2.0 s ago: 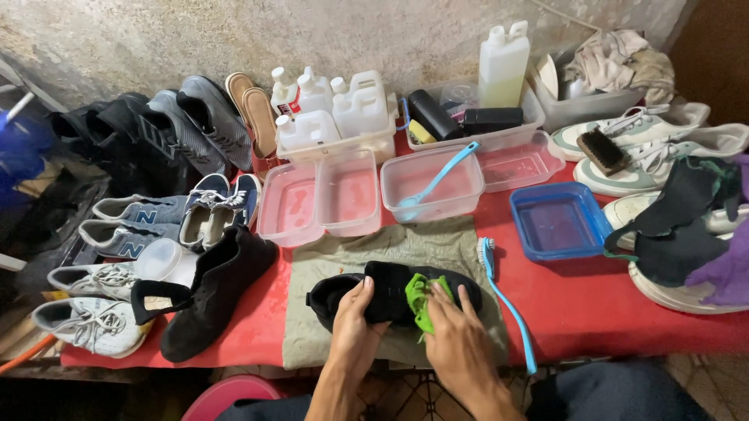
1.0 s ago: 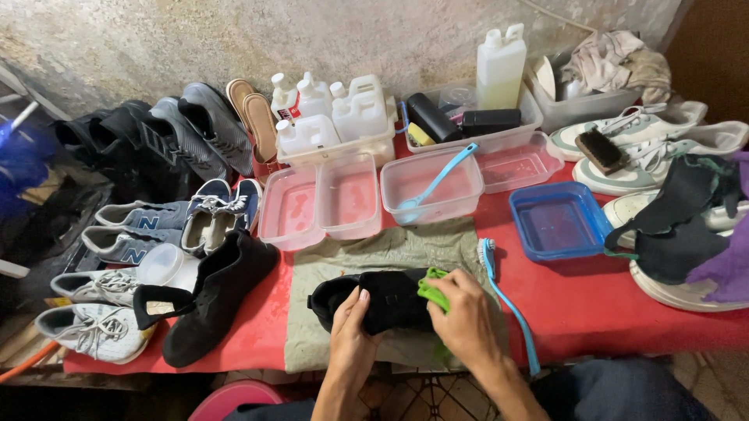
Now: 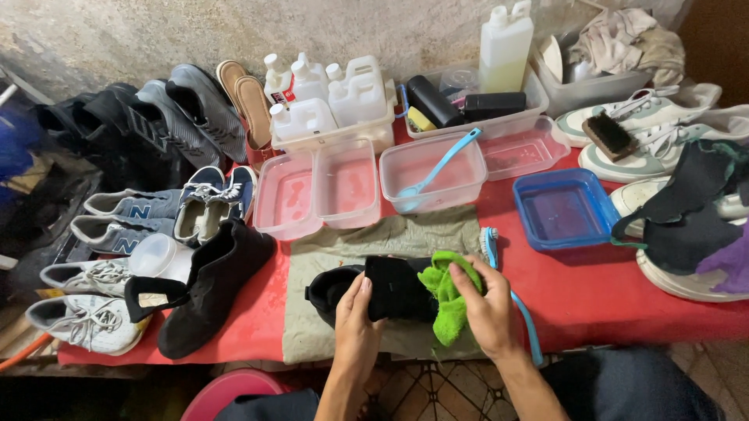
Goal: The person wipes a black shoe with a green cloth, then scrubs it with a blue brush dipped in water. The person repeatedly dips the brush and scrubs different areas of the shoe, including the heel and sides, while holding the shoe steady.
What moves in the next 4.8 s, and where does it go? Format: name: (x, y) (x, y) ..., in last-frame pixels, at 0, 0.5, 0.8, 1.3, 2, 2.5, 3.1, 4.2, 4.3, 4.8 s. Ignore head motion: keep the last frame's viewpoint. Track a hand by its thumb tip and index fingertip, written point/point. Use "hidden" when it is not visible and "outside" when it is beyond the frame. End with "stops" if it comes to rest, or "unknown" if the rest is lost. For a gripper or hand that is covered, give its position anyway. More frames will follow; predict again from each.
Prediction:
green cloth: (449, 292) (411, 302) (427, 294) (406, 303) (421, 296) (434, 293) (439, 306) (430, 294) (421, 284) (422, 283)
left hand: (369, 280)/(385, 270) (369, 276)/(387, 283) (363, 275)/(383, 275) (367, 278)/(390, 275) (379, 286)/(395, 284) (372, 286)/(392, 278) (370, 286)/(386, 285) (365, 285)/(369, 275) (366, 279)/(382, 281) (365, 276)/(380, 281)
right hand: (454, 267)/(449, 269) (406, 311)/(385, 296) (436, 308)/(412, 293) (392, 314)/(377, 300) (425, 304)/(410, 285) (439, 288)/(421, 267) (445, 279)/(441, 258) (437, 278)/(420, 253) (428, 298)/(401, 272) (428, 300)/(399, 271)

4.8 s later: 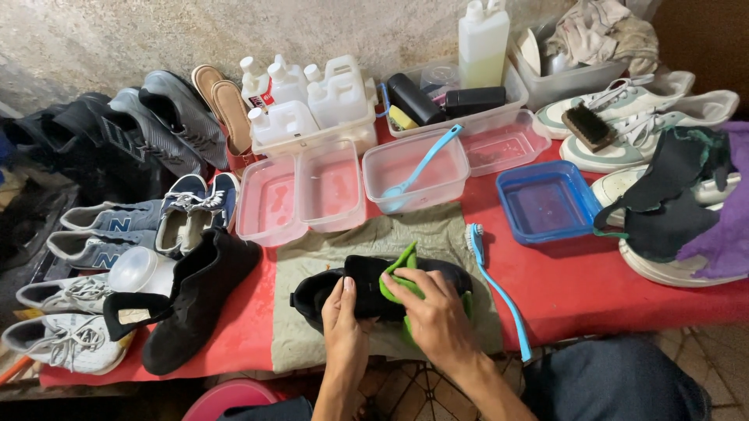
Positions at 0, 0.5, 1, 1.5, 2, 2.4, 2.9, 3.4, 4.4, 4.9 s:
green cloth: (407, 284) (438, 295) (426, 291) (399, 286) (403, 291) (429, 279) (430, 270) (433, 270) (419, 304) (579, 277)
left hand: (350, 279)/(365, 284) (348, 287)/(347, 276) (349, 288)/(349, 275) (351, 281)/(366, 273) (350, 277)/(355, 297) (350, 280)/(363, 291) (348, 287)/(363, 296) (345, 288)/(361, 305) (345, 288)/(358, 300) (348, 287)/(362, 293)
right hand: (415, 301)/(383, 274) (464, 253)/(479, 225) (426, 283)/(435, 255) (393, 300)/(385, 277) (396, 302)/(379, 284) (417, 270)/(423, 259) (418, 271)/(420, 255) (419, 274)/(417, 256) (411, 302)/(401, 283) (581, 268)/(571, 251)

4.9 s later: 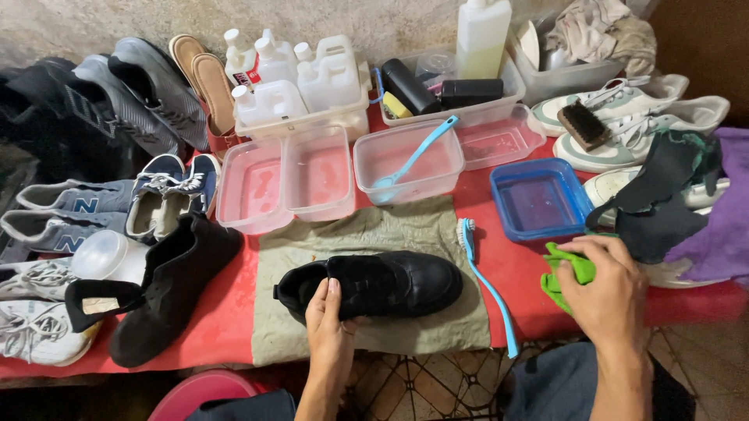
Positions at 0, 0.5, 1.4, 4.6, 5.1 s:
black shoe: (370, 285) (367, 290) (365, 287) hidden (311, 300)
blue scrub brush with white bristles: (488, 285) (485, 284) (463, 270) (511, 179) (528, 219)
left hand: (334, 280)/(348, 287) (460, 339)/(452, 324) (352, 298)/(336, 300) unknown
right hand: (570, 266)/(561, 250) (478, 289)/(487, 283) (444, 287)/(449, 278) (528, 189)/(519, 168) (552, 222)/(542, 211)

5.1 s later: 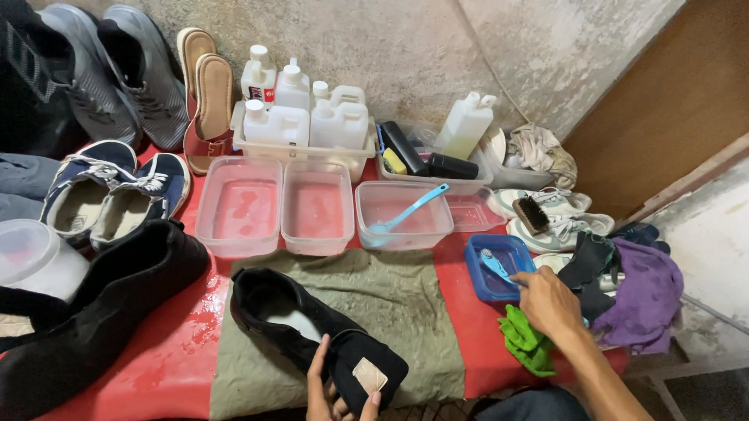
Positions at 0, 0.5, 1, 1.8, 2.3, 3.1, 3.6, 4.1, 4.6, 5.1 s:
blue scrub brush with white bristles: (513, 282) (535, 281) (461, 358) (392, 390) (393, 386) (399, 402) (403, 401) (430, 408) outside outside
left hand: (376, 393)/(319, 338) (370, 388)/(332, 332) (358, 388)/(329, 348) (358, 407)/(331, 351) (357, 406)/(327, 348) (358, 405)/(325, 347) (357, 404)/(323, 338) (358, 411)/(324, 334) (359, 413)/(325, 331) (355, 417)/(324, 329)
right hand: (525, 287)/(514, 277) (542, 287)/(530, 277) (475, 372)/(454, 338) outside/(385, 379) outside/(385, 376) outside/(397, 388) outside/(394, 390) outside/(423, 394) outside/(399, 414) outside/(402, 419)

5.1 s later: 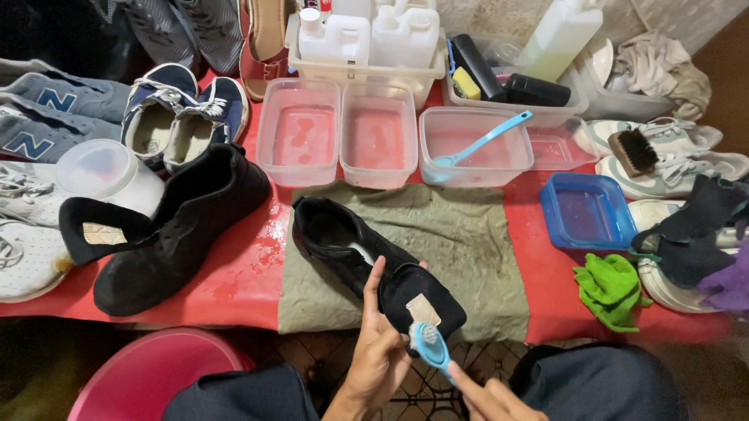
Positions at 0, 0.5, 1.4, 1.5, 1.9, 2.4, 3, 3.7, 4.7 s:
blue scrub brush with white bristles: (454, 377) (460, 371) (478, 363) (474, 357) (462, 350) (474, 336) (502, 326) (510, 320) (510, 324)
left hand: (413, 343)/(382, 258) (414, 340)/(382, 256) (416, 325)/(389, 265) (416, 328)/(383, 275) (410, 319)/(389, 302) (425, 321)/(423, 296) (425, 330)/(425, 288) (428, 333)/(432, 296) (424, 334)/(428, 294)
right hand: (481, 386)/(459, 350) (477, 404)/(459, 358) (487, 372)/(470, 343) (483, 367)/(467, 337) (457, 358)/(454, 312) (471, 341)/(454, 290) (438, 307)/(445, 282) (448, 341)/(442, 316) (446, 338)/(445, 316)

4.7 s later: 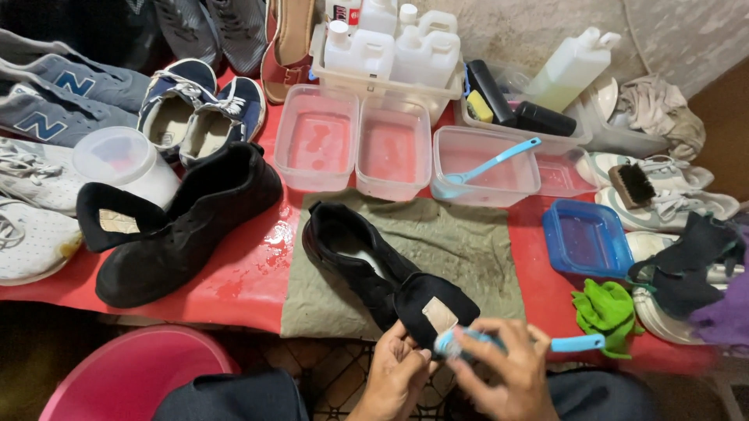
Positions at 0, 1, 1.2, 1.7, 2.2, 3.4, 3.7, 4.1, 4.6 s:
blue scrub brush with white bristles: (520, 344) (511, 340) (522, 314) (494, 271) (490, 281) (490, 282) (507, 264) (486, 274) (497, 273)
left hand: (432, 347)/(437, 308) (435, 332)/(441, 312) (437, 332)/(439, 305) (436, 333)/(438, 320) (439, 339)/(433, 338) (438, 333)/(439, 317) (439, 335)/(441, 322) (440, 334)/(435, 334) (438, 335)/(441, 321)
right hand: (454, 354)/(456, 331) (444, 341)/(443, 314) (443, 322)/(441, 297) (415, 307)/(411, 284) (413, 306)/(407, 285) (418, 320)/(410, 297) (426, 314)/(420, 288) (413, 315)/(405, 293) (417, 324)/(411, 297)

